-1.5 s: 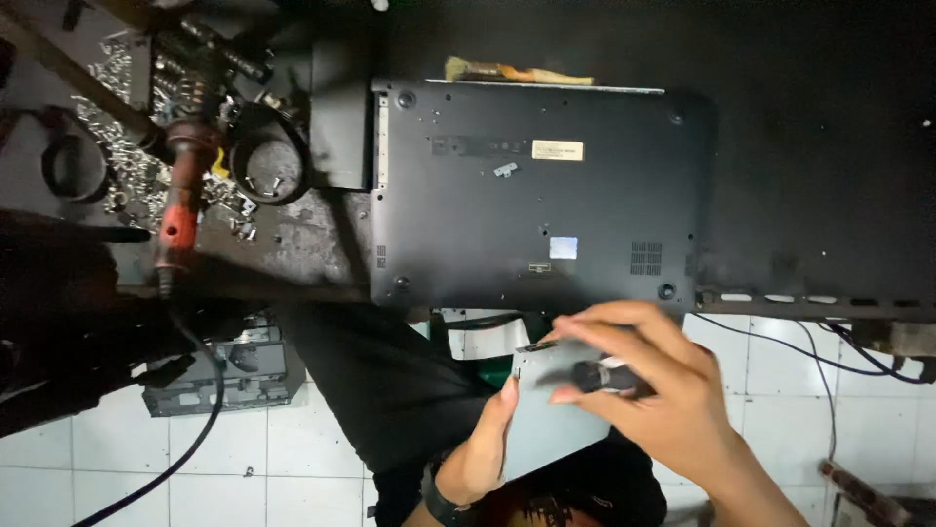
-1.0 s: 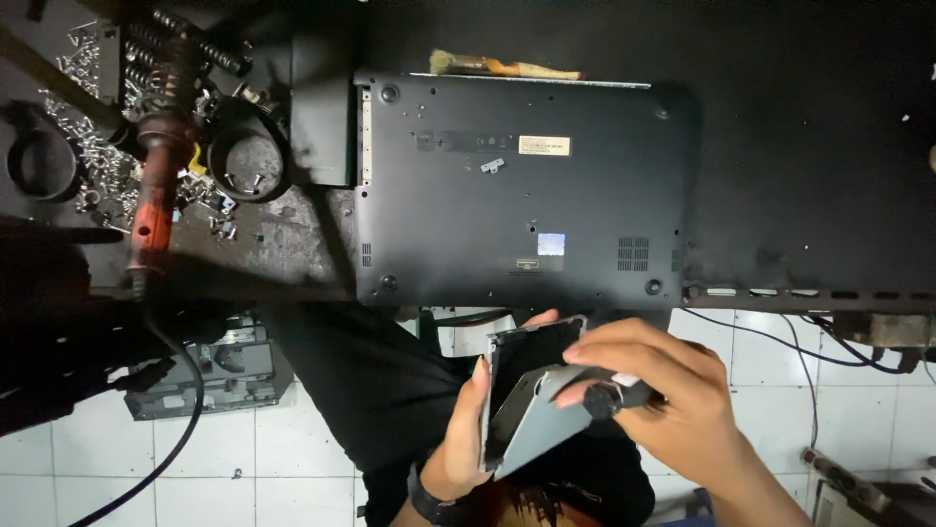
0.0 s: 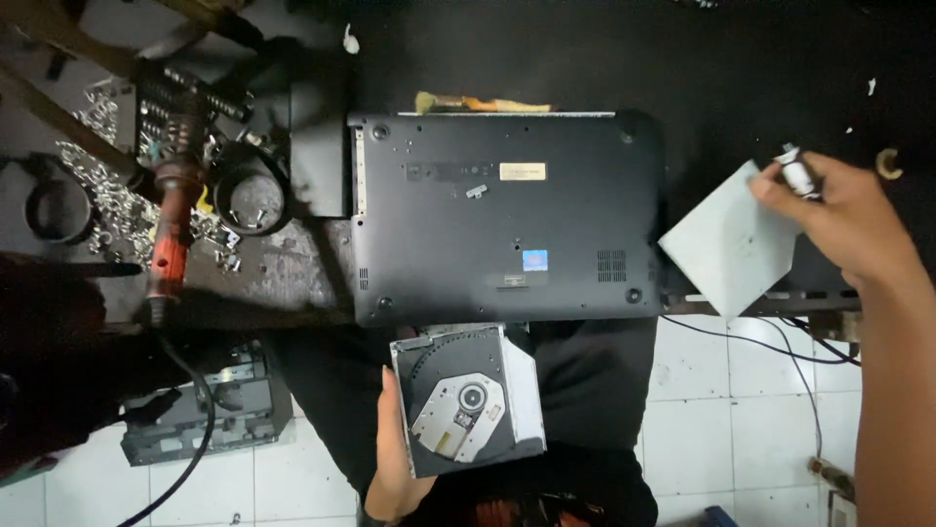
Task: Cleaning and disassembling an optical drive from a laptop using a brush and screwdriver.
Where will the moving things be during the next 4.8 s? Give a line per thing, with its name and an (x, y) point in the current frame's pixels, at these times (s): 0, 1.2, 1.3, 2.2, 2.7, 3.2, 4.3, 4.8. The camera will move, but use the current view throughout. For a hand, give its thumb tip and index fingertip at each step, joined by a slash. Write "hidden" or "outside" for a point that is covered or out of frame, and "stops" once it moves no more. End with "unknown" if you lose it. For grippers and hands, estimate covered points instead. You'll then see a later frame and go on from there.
gray metal drive cover: (731, 242) (723, 230) (722, 229) outside outside outside outside outside
black and white screwdriver: (797, 173) (763, 171) (765, 180) outside outside outside (715, 176) (675, 199)
left hand: (388, 376)/(442, 345) (438, 404)/(425, 354) (444, 410)/(433, 358) (433, 403)/(429, 374) (432, 400)/(430, 372) (432, 404)/(432, 374) (446, 402)/(434, 371) (441, 403)/(424, 373)
right hand: (760, 186)/(768, 176) (703, 224)/(744, 148) (699, 247)/(739, 160) outside outside outside (706, 212)/(727, 170) (683, 173)/(690, 140)

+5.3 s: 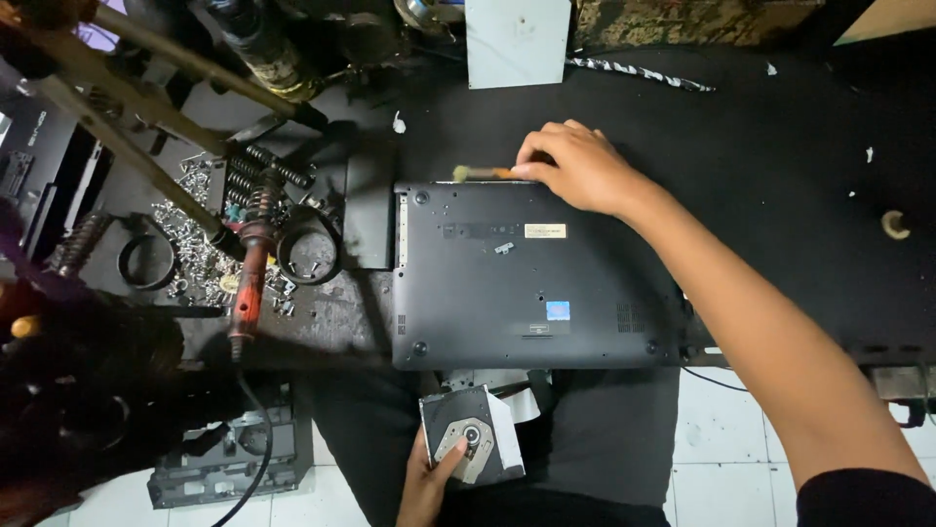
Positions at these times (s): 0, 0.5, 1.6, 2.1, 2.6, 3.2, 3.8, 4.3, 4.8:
laptop optical drive: (471, 436) (533, 426) (560, 366) (571, 368) (574, 372) (550, 355) (528, 343) (528, 324) (535, 333)
wooden-handled brush: (503, 173) (679, 280) (627, 408) (625, 351) (599, 342) (645, 344) (640, 378) (626, 394) (616, 395)
left hand: (460, 446)/(452, 414) (488, 434)/(505, 397) (497, 370)/(538, 350) (571, 408)/(548, 333) (575, 412)/(560, 344) (555, 396)/(530, 337) (538, 385)/(505, 324) (498, 357)/(504, 314) (485, 357)/(510, 318)
right hand: (521, 170)/(527, 171) (710, 309)/(695, 270) (603, 418)/(606, 391) (623, 360)/(629, 336) (601, 348)/(605, 337) (637, 335)/(647, 337) (642, 362)/(646, 363) (638, 387)/(636, 379) (611, 393)/(615, 379)

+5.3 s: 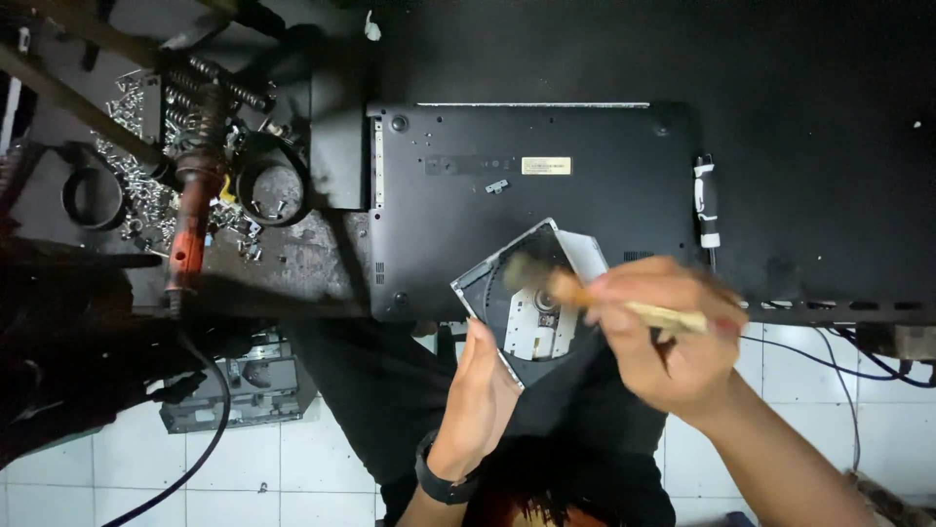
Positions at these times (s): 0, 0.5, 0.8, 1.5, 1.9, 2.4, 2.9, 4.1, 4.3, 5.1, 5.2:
laptop optical drive: (531, 303) (521, 298) (512, 297) (509, 291) (504, 287) (500, 287) (523, 303) (497, 300) (494, 297) stops
wooden-handled brush: (603, 299) (592, 295) (637, 313) (616, 324) (618, 308) (605, 308) (571, 310) (613, 308) (609, 312) (601, 306) (602, 297)
left hand: (480, 321)/(522, 278) (465, 322)/(504, 276) (453, 325)/(485, 275) (448, 322)/(480, 267) (446, 325)/(477, 273) (438, 321)/(482, 270) (537, 379)/(523, 305) (488, 348)/(476, 277) (486, 345)/(472, 274) stops
right hand: (597, 303)/(610, 284) (584, 286)/(592, 282) (625, 303)/(633, 296) (622, 309)/(621, 314) (627, 303)/(625, 291) (609, 300)/(603, 294) (574, 320)/(581, 293) (615, 312)/(619, 298) (616, 313)/(622, 309) (619, 300)/(609, 295) (627, 287)/(616, 282)

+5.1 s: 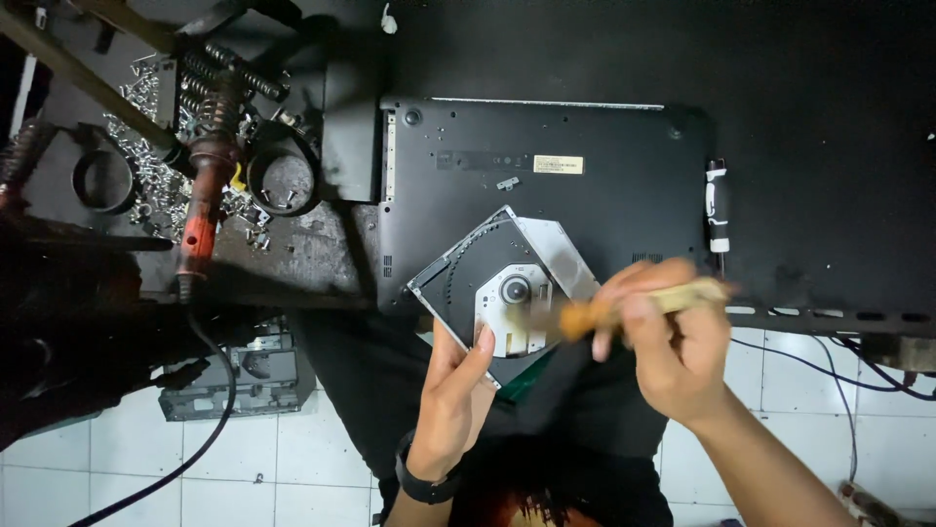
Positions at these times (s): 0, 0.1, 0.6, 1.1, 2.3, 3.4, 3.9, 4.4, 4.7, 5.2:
laptop optical drive: (502, 293) (502, 292) (498, 292) (497, 289) (494, 290) (507, 301) (531, 304) (519, 291) (497, 277) (495, 285)
wooden-handled brush: (614, 307) (615, 299) (641, 271) (620, 290) (631, 293) (656, 294) (560, 316) (547, 353) (571, 375) (616, 304)
left hand: (492, 340)/(477, 268) (491, 341)/(478, 272) (491, 340)/(474, 267) (489, 340)/(472, 268) (475, 332)/(476, 271) (477, 337)/(481, 279) (493, 340)/(516, 295) (449, 320)/(516, 296) (425, 316)/(491, 266) (429, 320)/(477, 264)
right hand: (632, 301)/(622, 296) (641, 289)/(630, 284) (675, 266)/(666, 255) (652, 270)/(645, 272) (641, 292)/(647, 277) (639, 279)/(645, 283) (555, 322)/(558, 301) (535, 357)/(541, 357) (566, 390)/(568, 381) (604, 293)/(619, 302)

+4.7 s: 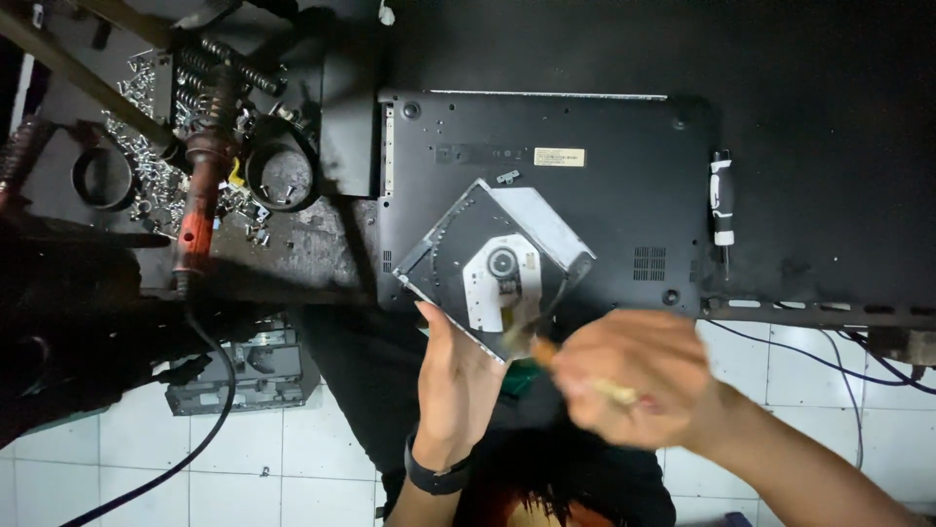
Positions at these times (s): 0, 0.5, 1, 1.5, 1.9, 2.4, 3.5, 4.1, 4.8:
laptop optical drive: (494, 269) (490, 277) (503, 279) (516, 295) (521, 318) (513, 398) (501, 301) (468, 302) (504, 307)
wooden-handled brush: (567, 366) (609, 295) (593, 313) (594, 253) (695, 125) (576, 31) (565, 48) stops
left hand: (422, 308)/(488, 258) (426, 311)/(474, 256) (439, 308)/(492, 258) (454, 316)/(500, 268) (445, 334)/(483, 296) (500, 415)/(500, 362) (507, 322)/(480, 279) (419, 297)/(434, 267) (483, 347)/(478, 295)
right hand: (562, 381)/(565, 372) (602, 284)/(616, 294) (566, 325)/(587, 317) (569, 242)/(584, 250) (694, 110)/(699, 104) (587, 23)/(590, 23) (598, 391)/(596, 379) (599, 381)/(595, 373) (599, 379)/(596, 371)

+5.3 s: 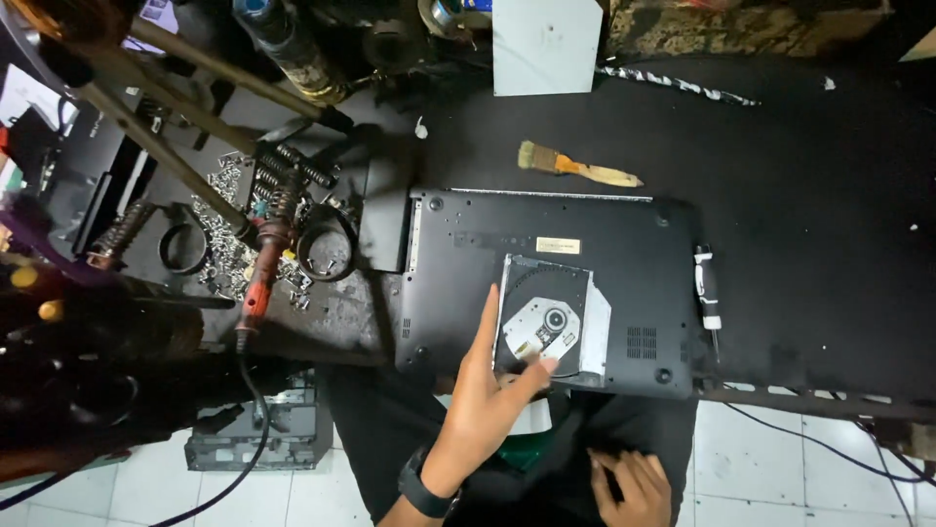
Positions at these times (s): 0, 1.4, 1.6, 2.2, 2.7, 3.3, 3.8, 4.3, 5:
laptop optical drive: (553, 322) (570, 310) stops
black and white screwdriver: (708, 290) (708, 290) (708, 290) (708, 290) (722, 300) (500, 520) (480, 498) (401, 468) (391, 476)
thin screwdriver bit: hidden hidden hidden hidden hidden (530, 512) (500, 314) (475, 146) hidden
left hand: (550, 369)/(500, 290) (555, 378)/(503, 316) (497, 399)/(492, 383) (424, 425)/(423, 422) (450, 448)/(455, 440) (503, 518)/(517, 515) (472, 498)/(471, 477) (390, 455)/(414, 464) (378, 461)/(404, 469)
right hand: (599, 468)/(599, 457) (599, 467)/(596, 457) (600, 467)/(600, 460) (702, 300)/(729, 269) (731, 323)/(743, 271) (545, 516)/(548, 508) (533, 420)/(535, 424) (472, 153)/(477, 152) (373, 218)/(385, 151)

